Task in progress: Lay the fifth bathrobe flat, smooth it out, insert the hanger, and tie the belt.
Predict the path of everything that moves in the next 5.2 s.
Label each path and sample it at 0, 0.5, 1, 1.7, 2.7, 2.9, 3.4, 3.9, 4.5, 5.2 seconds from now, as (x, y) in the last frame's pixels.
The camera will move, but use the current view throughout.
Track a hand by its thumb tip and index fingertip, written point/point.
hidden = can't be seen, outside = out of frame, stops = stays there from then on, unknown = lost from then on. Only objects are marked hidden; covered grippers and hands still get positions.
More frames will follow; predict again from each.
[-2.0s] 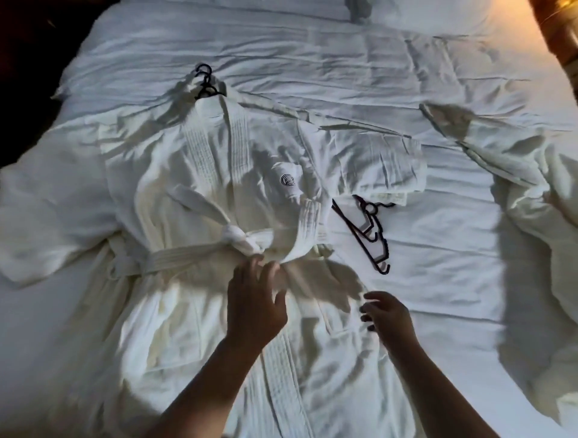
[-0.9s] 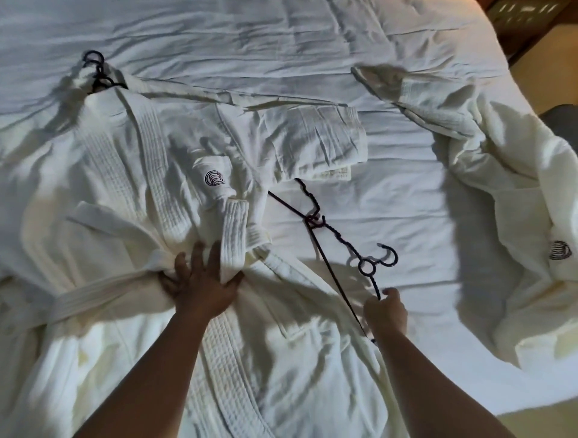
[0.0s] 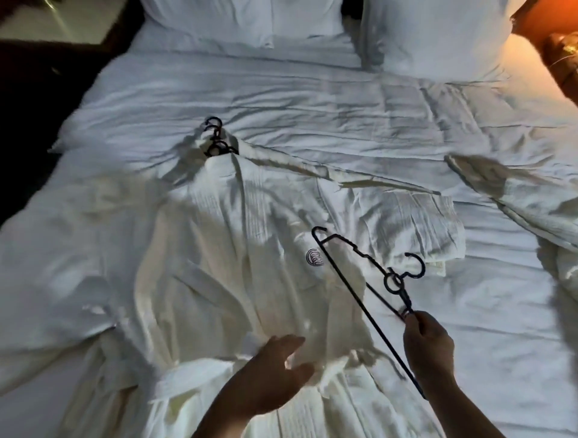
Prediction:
dark red plastic hanger: (377, 291) (264, 194) (229, 183) (217, 176) stops
white bathrobe with tied belt: (248, 325) (257, 271) (256, 249) (255, 250) (261, 252) (263, 259) (266, 257) (261, 280) stops
left hand: (307, 351)/(304, 327) (180, 189)/(181, 181) (187, 187)/(185, 179) (181, 185)/(181, 181) (201, 191)/(192, 191) (224, 206)/(205, 200) (218, 195)/(219, 190) (225, 209)/(208, 183) (228, 209)/(219, 189) outside
right hand: (407, 312)/(397, 314) (290, 189)/(291, 196) (245, 173)/(243, 171) (254, 203)/(259, 201) (230, 200)/(238, 178) (230, 203)/(237, 181) (240, 201)/(250, 181) (242, 201)/(245, 183) (236, 211)/(245, 194) outside

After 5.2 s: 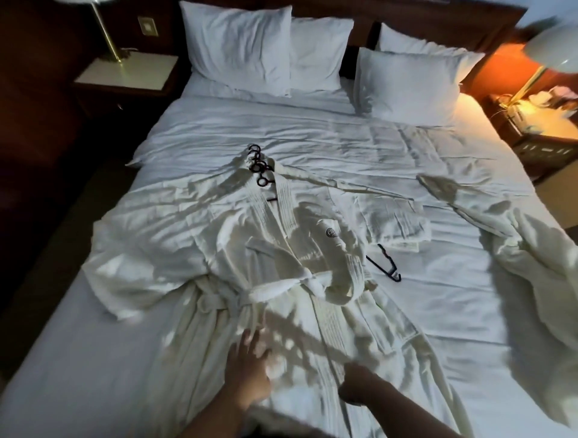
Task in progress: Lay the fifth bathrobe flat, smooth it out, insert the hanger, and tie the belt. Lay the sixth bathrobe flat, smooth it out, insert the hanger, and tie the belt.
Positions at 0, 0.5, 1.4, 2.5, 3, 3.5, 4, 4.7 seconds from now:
white bathrobe, untied: (524, 248) (524, 248) outside outside (489, 362) (491, 358) (439, 352) (444, 370)
left hand: (266, 382)/(270, 356) (367, 377)/(358, 377) (569, 395)/(553, 393) outside outside (480, 366)/(481, 354) (337, 365)/(350, 337) (365, 377)/(362, 359)
right hand: (350, 395)/(351, 371) (441, 408)/(430, 392) (572, 421)/(563, 409) outside (530, 310)/(519, 295) (525, 327)/(549, 314) (489, 296)/(471, 288) (504, 337)/(472, 301)

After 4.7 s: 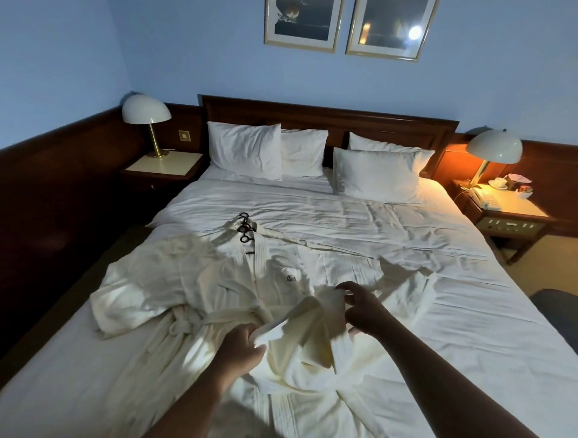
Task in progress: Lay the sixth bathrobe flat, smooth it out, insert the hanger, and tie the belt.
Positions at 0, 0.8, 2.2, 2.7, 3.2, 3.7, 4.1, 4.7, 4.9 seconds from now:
white bathrobe, untied: (330, 357) (345, 275) outside outside (262, 206) (266, 310) (253, 292) (245, 258) (247, 279)
left hand: (261, 350)/(265, 341) (284, 196)/(283, 201) unknown
right hand: (351, 316)/(334, 293) (395, 184)/(398, 191) unknown

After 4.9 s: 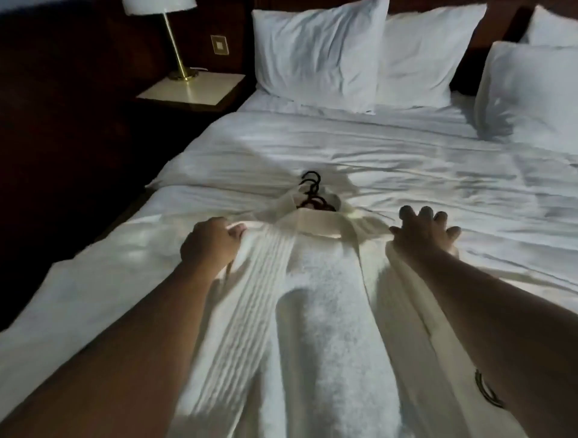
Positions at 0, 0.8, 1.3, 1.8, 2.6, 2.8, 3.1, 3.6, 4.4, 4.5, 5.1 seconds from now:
white bathrobe, untied: (321, 348) (324, 324) (253, 345) (237, 363) (245, 368) (255, 366) (249, 366) (263, 366) (260, 361) (260, 357) (255, 355)
left hand: (249, 233)/(232, 247) (251, 263)/(238, 278) (199, 304)/(203, 310) (166, 342)/(173, 334) (63, 343)/(64, 337) (3, 358)/outside (35, 404)/(26, 406) outside (65, 351)/(61, 365) (43, 350)/(38, 372) (83, 368)/(76, 365)
right hand: (396, 233)/(402, 227) (259, 271)/(259, 262) (257, 277)/(268, 268) stops

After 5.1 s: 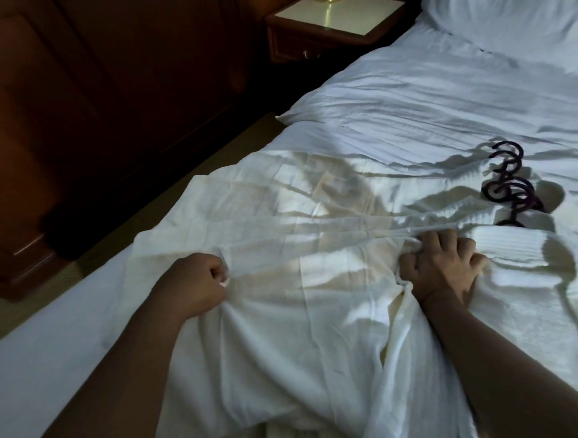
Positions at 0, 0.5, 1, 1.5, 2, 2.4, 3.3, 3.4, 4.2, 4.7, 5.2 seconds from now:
white bathrobe, untied: (420, 361) (422, 357) (425, 363) (428, 374) (426, 379) (427, 403) outside outside outside outside outside
left hand: (220, 293)/(217, 288) (241, 275)/(239, 272) (183, 259)/(172, 258) (124, 296)/(117, 316) (249, 357)/(221, 322) (252, 344)/(221, 312) unknown
right hand: (412, 258)/(428, 253) (412, 256)/(428, 252) (412, 256)/(428, 251) (413, 256)/(430, 252) (414, 255)/(430, 250) (413, 248)/(428, 241) unknown

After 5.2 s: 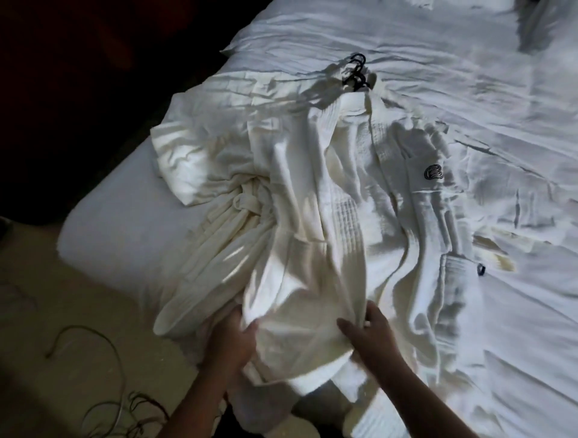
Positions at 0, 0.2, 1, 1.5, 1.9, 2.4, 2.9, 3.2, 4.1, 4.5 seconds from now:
white bathrobe, untied: (348, 239) (345, 241) (354, 252) (366, 269) (388, 286) (360, 300) (367, 280) (379, 282) (376, 252) (372, 227)
left hand: (261, 326)/(251, 317) (258, 346)/(260, 346) (304, 417)/(312, 409) outside/(317, 437) outside outside (355, 391)/(333, 383) (365, 418)/(346, 423) (369, 303)/(349, 277) (355, 201)/(341, 197)
right hand: (337, 329)/(341, 316) (351, 381)/(341, 362) (461, 394)/(473, 411) outside outside outside (388, 423)/(406, 403) outside (456, 329)/(442, 316) (394, 236)/(408, 223)

